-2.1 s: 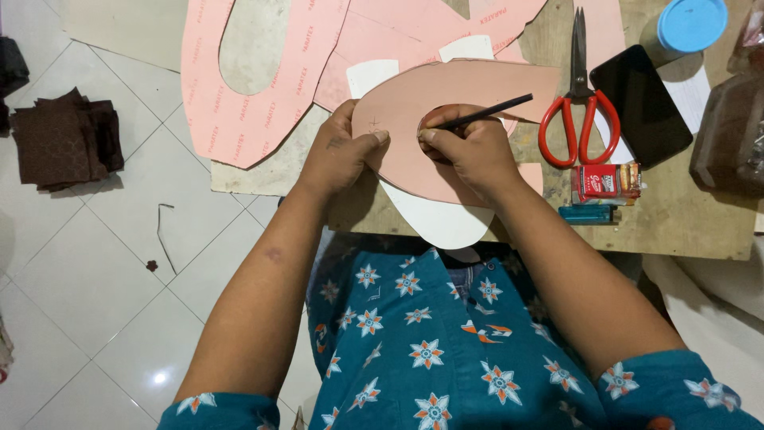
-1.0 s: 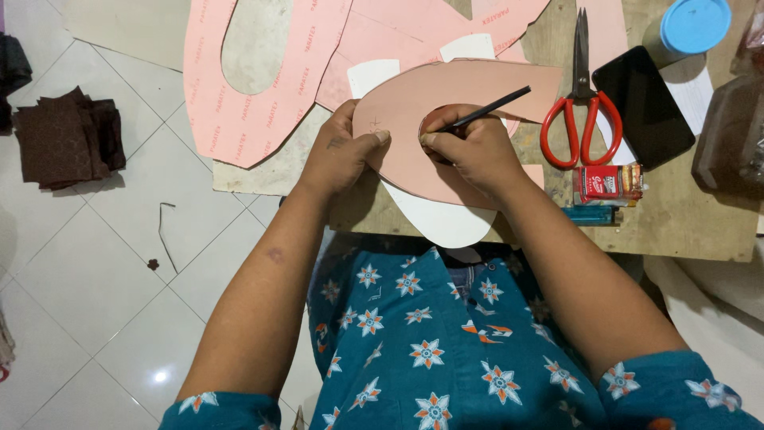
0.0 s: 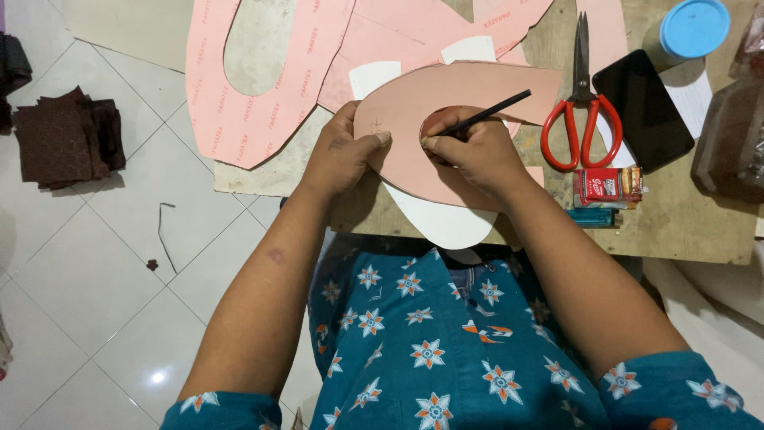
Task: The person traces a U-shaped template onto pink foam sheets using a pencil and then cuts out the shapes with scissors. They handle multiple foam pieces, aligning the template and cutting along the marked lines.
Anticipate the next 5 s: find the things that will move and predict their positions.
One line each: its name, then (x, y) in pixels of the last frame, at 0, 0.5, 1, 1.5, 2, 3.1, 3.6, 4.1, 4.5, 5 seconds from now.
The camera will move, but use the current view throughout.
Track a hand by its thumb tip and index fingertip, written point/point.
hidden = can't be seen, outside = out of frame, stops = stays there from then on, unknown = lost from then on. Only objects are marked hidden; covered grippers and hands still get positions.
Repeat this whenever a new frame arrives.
pink U-shaped sheet piece: (406, 130) (406, 130) (406, 130) (405, 131) (405, 128) outside (395, 21) (393, 49) (378, 70) (425, 68)
black pencil: (480, 116) (482, 115) (485, 117) (482, 117) (495, 119) (538, 169) (535, 162) (532, 155) stops
red-handled scissors: (581, 98) (581, 98) (581, 98) (581, 98) (581, 98) (581, 98) (581, 97) (575, 101) (544, 129) (501, 170)
left hand: (385, 135)/(383, 109) (384, 136)/(382, 109) (385, 136)/(383, 110) (386, 136)/(384, 110) (386, 132)/(383, 109) (323, 78)/(309, 32) (328, 77)/(332, 50) (354, 113)/(355, 80) (367, 113)/(375, 87) (410, 127)/(413, 91)
right hand: (428, 142)/(431, 138) (427, 140)/(427, 137) (429, 136)/(427, 132) (427, 139)/(426, 137) (444, 130)/(444, 129) (480, 175)/(506, 146) (547, 147)/(570, 125) (562, 133)/(600, 114) (547, 174)/(535, 161) (504, 203)/(493, 220)

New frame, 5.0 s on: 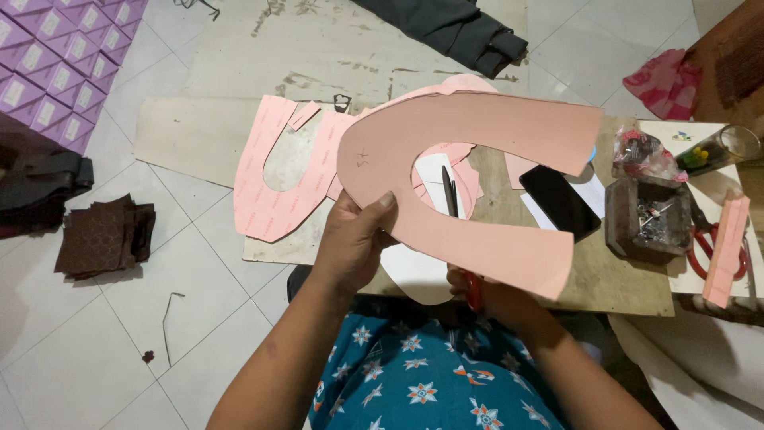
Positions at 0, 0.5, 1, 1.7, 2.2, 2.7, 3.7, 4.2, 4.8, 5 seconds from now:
pink U-shaped sheet piece: (394, 165) (418, 177) (421, 183) (415, 187) (414, 187) (411, 187) (422, 200) (421, 201) (383, 187) (371, 186)
red-handled scissors: (461, 239) (458, 226) (456, 225) (452, 222) (452, 222) (450, 223) (455, 226) (454, 225) (430, 206) (414, 198)
left hand: (386, 196)/(389, 178) (411, 209)/(414, 192) (416, 213)/(418, 196) (413, 215)/(412, 199) (415, 219)/(415, 203) (411, 215)/(412, 201) (406, 215)/(403, 195) (407, 218)/(405, 197) (380, 200)/(372, 185) (363, 200)/(354, 186)
right hand: (462, 259)/(457, 274) (490, 265)/(476, 279) (503, 269)/(487, 283) (502, 266)/(485, 281) (487, 266)/(472, 282) (486, 269)/(471, 285) (504, 264)/(486, 280) (492, 264)/(477, 281) (434, 214)/(429, 235) (416, 204)/(410, 227)

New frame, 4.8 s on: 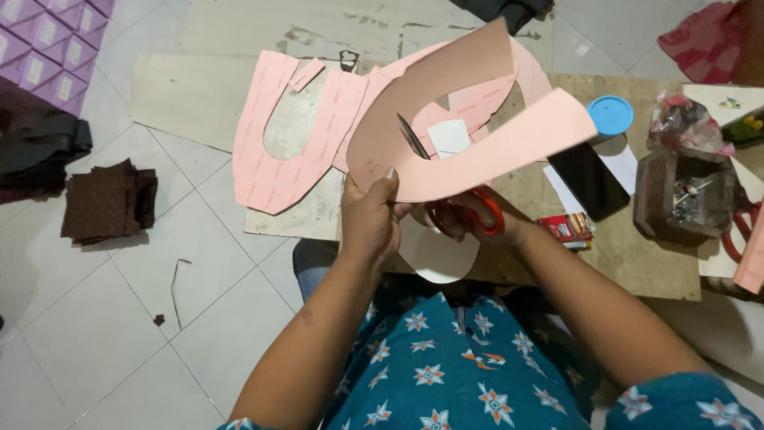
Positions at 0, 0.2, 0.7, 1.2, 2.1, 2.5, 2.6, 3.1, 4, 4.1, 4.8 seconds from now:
pink U-shaped sheet piece: (394, 158) (380, 156) (286, 181) (284, 206) (289, 203) (293, 202) (294, 202) (287, 202) (306, 215) stops
red-handled scissors: (444, 179) (427, 169) (343, 182) (341, 202) (344, 202) (351, 202) (351, 202) (341, 200) (360, 209) stops
left hand: (390, 172)/(381, 155) (371, 172)/(361, 156) (292, 202)/(279, 186) (276, 217)/(265, 200) (278, 217)/(268, 198) (284, 216)/(270, 192) (284, 217)/(271, 193) (281, 217)/(271, 198) (288, 217)/(278, 201) stops
right hand: (450, 188)/(442, 211) (430, 176)/(422, 202) (347, 189)/(346, 210) (341, 207)/(342, 225) (341, 209)/(346, 232) (348, 208)/(352, 232) (348, 208)/(351, 231) (340, 209)/(345, 230) (369, 218)/(364, 234) stops

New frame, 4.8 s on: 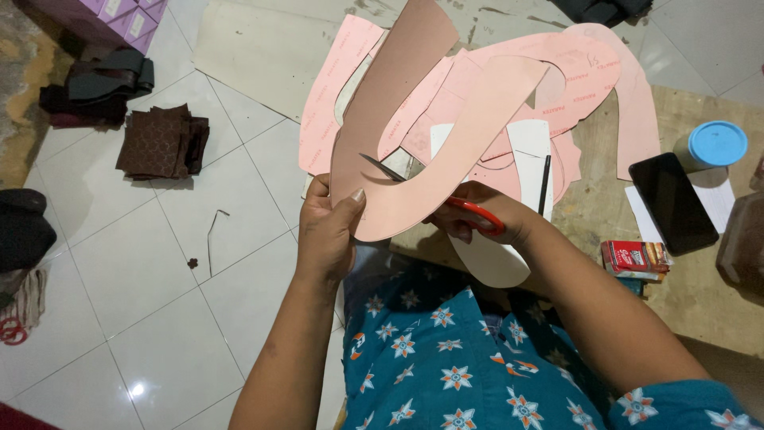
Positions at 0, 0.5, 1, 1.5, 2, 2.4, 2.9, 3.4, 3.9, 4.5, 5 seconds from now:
pink U-shaped sheet piece: (376, 193) (378, 192) (378, 190) (384, 191) (386, 189) (390, 194) stops
left hand: (358, 192)/(351, 177) (360, 192)/(352, 175) (361, 192)/(352, 176) (370, 193)/(361, 180) (373, 193)/(363, 176) (364, 184)/(358, 175) (370, 191)/(362, 184) (372, 190)/(365, 179) (379, 195)/(370, 180) (379, 197)/(373, 176) (383, 200)/(377, 181)
right hand: (433, 207)/(432, 220) (435, 207)/(431, 218) (430, 202)/(431, 219) (430, 204)/(425, 218) (427, 203)/(428, 222) (431, 205)/(448, 224) (436, 210)/(447, 226) (428, 205)/(426, 218) stops

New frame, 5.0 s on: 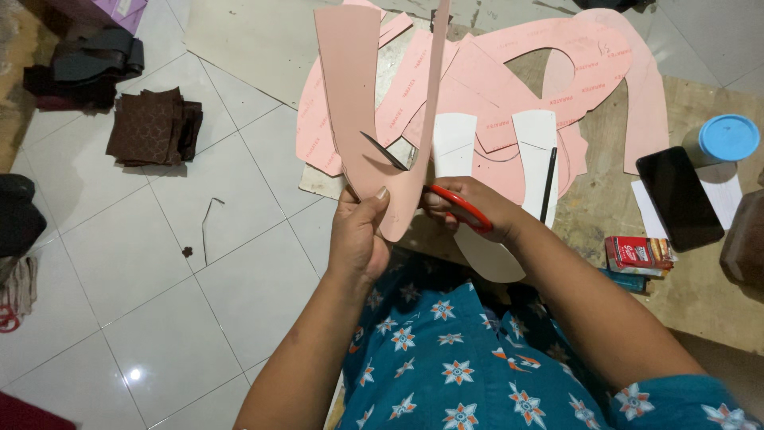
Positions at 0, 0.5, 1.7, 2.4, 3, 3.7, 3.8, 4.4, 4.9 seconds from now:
pink U-shaped sheet piece: (394, 186) (392, 184) (398, 188) (403, 184) (411, 179) (504, 169) (474, 184) (488, 169) (471, 93)
red-handled scissors: (425, 185) (424, 184) (426, 187) (432, 187) (484, 132) (596, 121) (626, 125) (626, 129) (634, 91)
left hand: (382, 193)/(377, 173) (382, 192)/(379, 173) (386, 195)/(382, 174) (384, 189)/(382, 173) (373, 173)/(376, 172) (503, 231)/(496, 176) (504, 228)/(466, 165) (478, 178)/(461, 148) (432, 63)/(418, 52)
right hand: (430, 196)/(429, 208) (430, 196)/(432, 209) (435, 198)/(430, 207) (431, 192)/(424, 205) (473, 182)/(485, 136) (526, 155)/(544, 137) (550, 149)/(560, 130) (548, 143)/(589, 138) (583, 130)/(647, 93)

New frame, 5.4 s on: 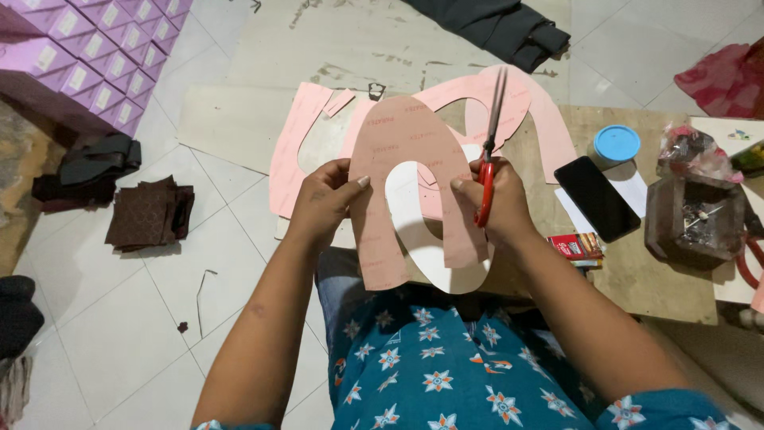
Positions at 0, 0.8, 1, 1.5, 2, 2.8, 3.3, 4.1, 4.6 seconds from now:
pink U-shaped sheet piece: (408, 143) (402, 153) (402, 166) (334, 139) (339, 170) (397, 162) (396, 166) (378, 146) (375, 155)
red-handled scissors: (488, 149) (471, 156) (460, 157) (489, 135) (500, 106) (482, 99) (463, 108) (424, 170) (414, 183)
left hand: (364, 178)/(365, 167) (363, 188)/(364, 178) (364, 188)/(366, 175) (331, 169)/(329, 153) (315, 177)/(312, 154) (370, 165)/(373, 158) (375, 167)/(373, 156) (364, 169)/(365, 176) (364, 175)/(364, 183)
right hand: (455, 183)/(472, 168) (448, 191)/(464, 174) (450, 194)/(463, 171) (462, 162)/(490, 142) (490, 145)/(506, 118) (450, 133)/(473, 113) (438, 139)/(461, 121) (425, 187)/(442, 197) (415, 190)/(428, 212)

